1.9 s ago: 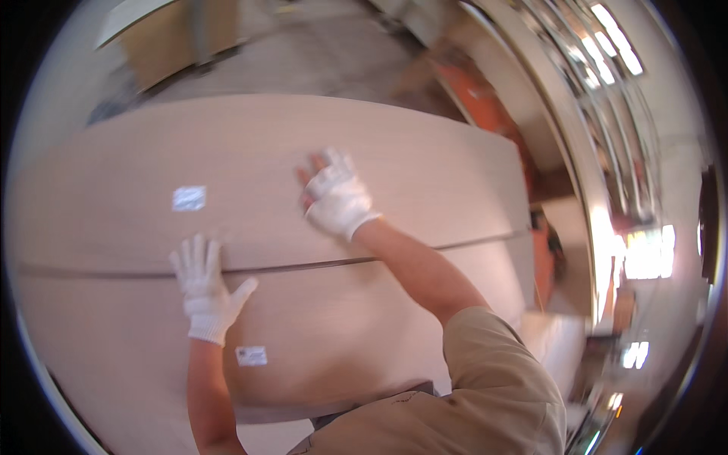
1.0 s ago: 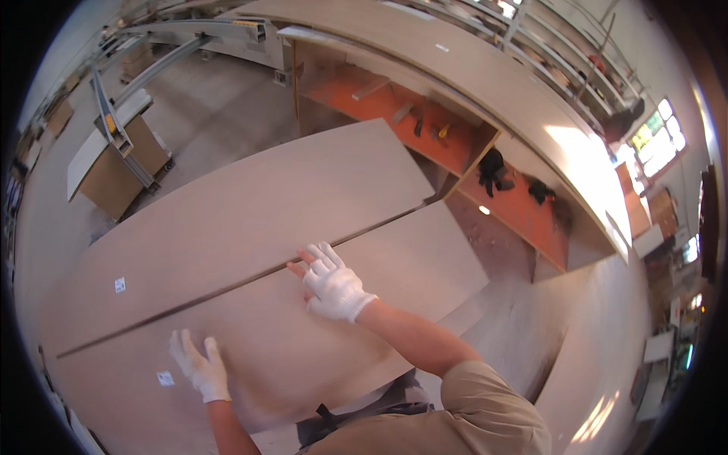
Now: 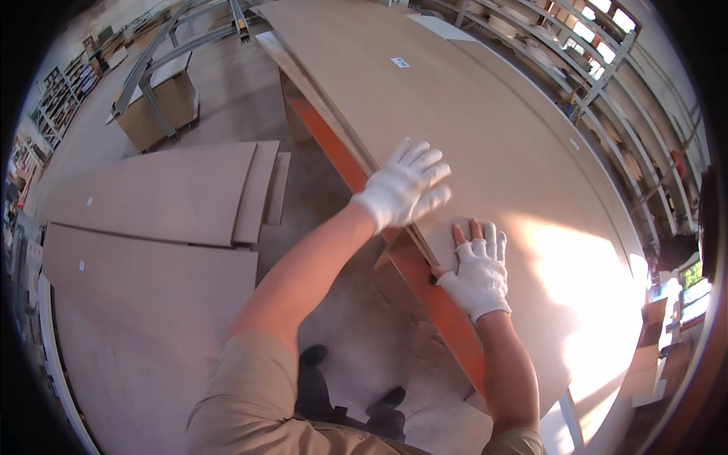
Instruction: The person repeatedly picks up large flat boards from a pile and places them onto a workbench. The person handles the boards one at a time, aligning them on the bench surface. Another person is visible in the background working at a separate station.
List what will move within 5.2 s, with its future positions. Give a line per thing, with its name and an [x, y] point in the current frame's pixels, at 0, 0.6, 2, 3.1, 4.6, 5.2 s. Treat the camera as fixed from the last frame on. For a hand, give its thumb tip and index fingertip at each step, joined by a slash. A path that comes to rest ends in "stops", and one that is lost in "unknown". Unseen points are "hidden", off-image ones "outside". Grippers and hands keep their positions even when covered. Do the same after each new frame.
large wide brown board: [438, 97] [517, 212] [555, 240] stops
long brown board with label: hidden hidden outside outside [464, 29] [501, 68]
left hand: [437, 206]/[439, 175] [546, 380]/[546, 344] [349, 122]/[343, 113] [338, 40]/[350, 48] [423, 79]/[416, 87] [442, 116]/[436, 124]
right hand: [439, 274]/[463, 228] [522, 409]/[541, 381] [430, 149]/[433, 130] [426, 169]/[429, 144] [437, 167]/[441, 137] [482, 203]/[484, 184]

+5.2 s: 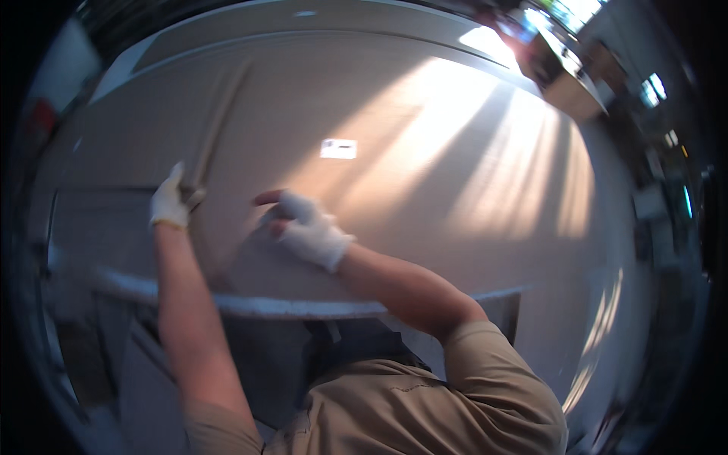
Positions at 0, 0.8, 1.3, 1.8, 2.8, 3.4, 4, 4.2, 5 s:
long brown board with label: [131, 131] [303, 312] [426, 382] [416, 441] outside outside outside outside outside
left hand: [181, 163]/[187, 171] [467, 383]/[466, 370] [336, 339]/[330, 319] [365, 438]/[356, 426] outside outside outside outside [252, 429]/[259, 422]
right hand: [277, 227]/[260, 204] [504, 293]/[493, 300] [574, 330]/[565, 327] [582, 306]/[573, 303] [323, 358]/[318, 350] [241, 439]/[237, 429] outside outside [334, 181]/[326, 149]

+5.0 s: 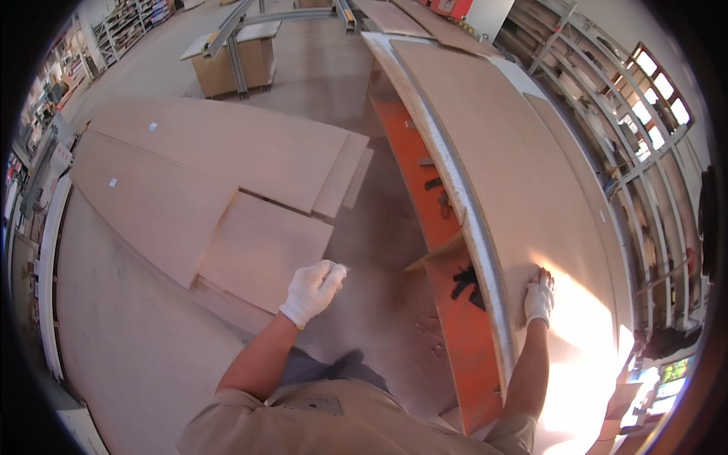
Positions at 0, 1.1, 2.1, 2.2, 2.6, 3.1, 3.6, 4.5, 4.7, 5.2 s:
long brown board with label: [438, 25] [438, 25] [491, 86] [498, 89] [511, 116] [518, 201] [490, 311] [451, 398] [391, 382] [227, 265]
left hand: [340, 268]/[339, 274] [468, 99]/[465, 106] [523, 161]/[510, 166] [527, 167]/[514, 171] [533, 200]/[521, 204] [507, 312]/[498, 313] [418, 437]/[419, 438] [370, 372]/[380, 364] [295, 375]/[308, 360] [182, 289]/[190, 278]
right hand: [531, 281]/[544, 267] [527, 290]/[540, 278] [532, 281]/[533, 276] [531, 279]/[532, 272] [542, 273]/[532, 261] [505, 381]/[494, 370] outside outside outside [518, 420]/[512, 416]

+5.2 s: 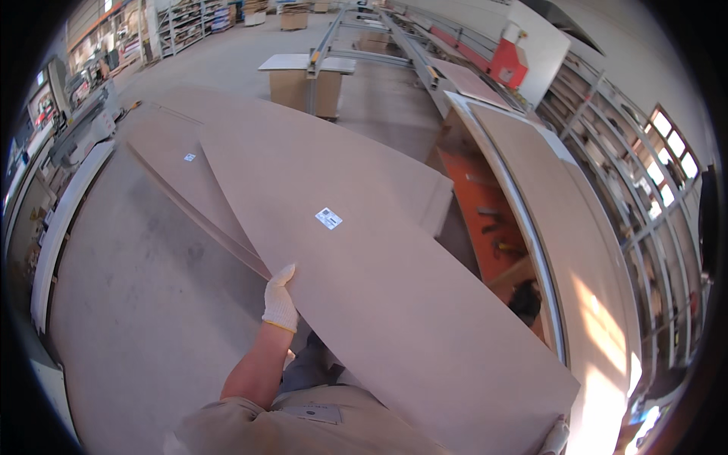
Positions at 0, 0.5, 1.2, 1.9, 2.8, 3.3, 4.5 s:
long brown board with label: [353, 250] [307, 174] [280, 139] [287, 141] stops
long brown board with label: hidden hidden hidden [481, 79] [481, 79] [481, 79] [543, 140]
left hand: [292, 265]/[298, 258] [272, 197]/[273, 198] [286, 174]/[286, 189] [337, 238]/[332, 251] [516, 264]/[503, 269] [535, 192]/[532, 200] [552, 185]/[546, 189]
right hand: [564, 416]/[557, 418] [514, 310]/[514, 317] [396, 185]/[399, 193] [472, 276]/[475, 272] [554, 275]/[560, 269] [553, 288]/[561, 280] [552, 294]/[558, 287]

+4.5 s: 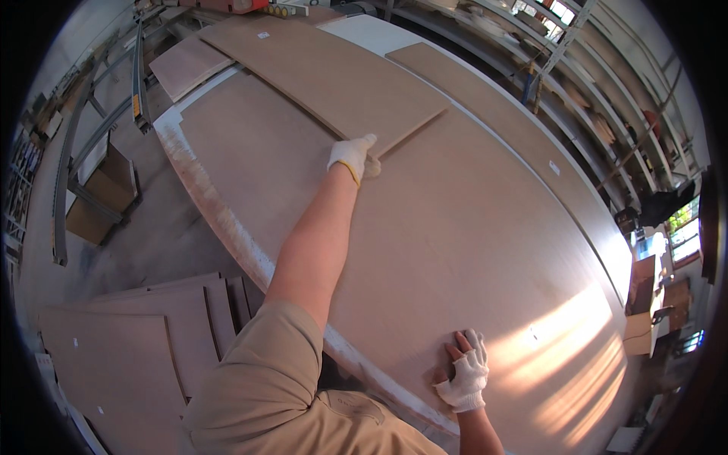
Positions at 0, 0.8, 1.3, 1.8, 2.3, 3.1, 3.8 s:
long brown board with label: [313, 71] [413, 294] outside outside outside outside [118, 430]
left hand: [374, 134]/[367, 145] [422, 362]/[418, 369] outside [412, 453]/[415, 441] outside [166, 454]/[167, 447] [166, 446]/[173, 449]
right hand: [441, 373]/[449, 350] [436, 440]/[428, 431] outside outside outside outside outside/[221, 445]

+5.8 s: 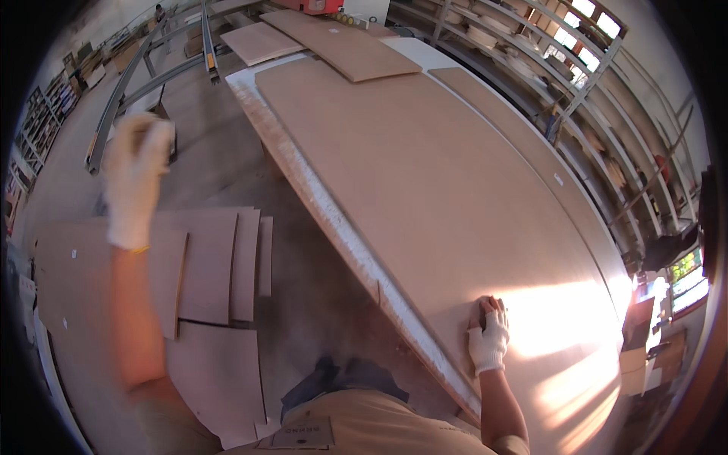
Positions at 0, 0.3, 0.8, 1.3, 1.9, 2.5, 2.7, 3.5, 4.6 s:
long brown board with label: [341, 43] [341, 43] [341, 43] [359, 51] [486, 227] [583, 264] [572, 275] [541, 253] [538, 214]
left hand: [164, 126]/[159, 123] [353, 129]/[350, 138] [360, 122]/[357, 122] [364, 128]/[365, 128] [395, 146]/[389, 135] [522, 275]/[513, 243] [527, 277]/[518, 249] [267, 291]/[270, 288] [280, 129]/[282, 136]
right hand: [475, 325]/[485, 302] [463, 315]/[474, 289] [423, 160]/[426, 139] [388, 132]/[404, 115] [552, 358]/[560, 348] [577, 347]/[582, 342] [573, 332]/[579, 327] [491, 242]/[508, 224] [503, 237]/[515, 220]

